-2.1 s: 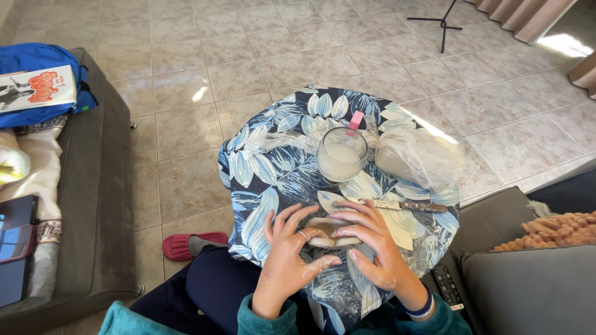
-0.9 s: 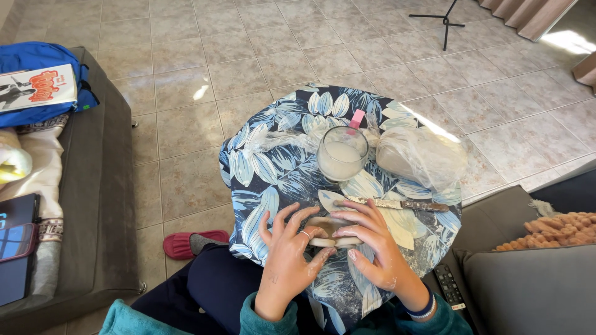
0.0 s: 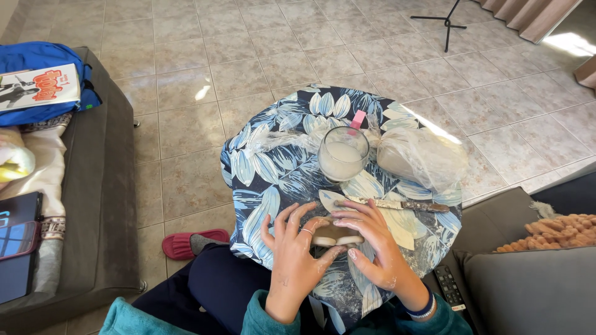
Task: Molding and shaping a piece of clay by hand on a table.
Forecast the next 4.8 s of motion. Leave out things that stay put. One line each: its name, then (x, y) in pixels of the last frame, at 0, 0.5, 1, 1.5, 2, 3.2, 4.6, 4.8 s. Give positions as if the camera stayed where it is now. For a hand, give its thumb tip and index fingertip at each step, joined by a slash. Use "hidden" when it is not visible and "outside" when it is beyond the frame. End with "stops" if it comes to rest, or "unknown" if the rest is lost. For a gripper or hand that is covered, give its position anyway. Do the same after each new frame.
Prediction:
left hand: (343, 252)/(325, 224) (331, 255)/(318, 227) (341, 252)/(325, 224) (332, 252)/(315, 225) (332, 255)/(315, 228) (326, 250)/(308, 219) (335, 252)/(312, 206) (332, 254)/(310, 208)
right hand: (350, 252)/(337, 225) (349, 253)/(337, 236) (348, 252)/(339, 226) (349, 252)/(337, 232) (349, 252)/(337, 231) (346, 252)/(336, 233) (347, 251)/(336, 238) (347, 251)/(336, 238)

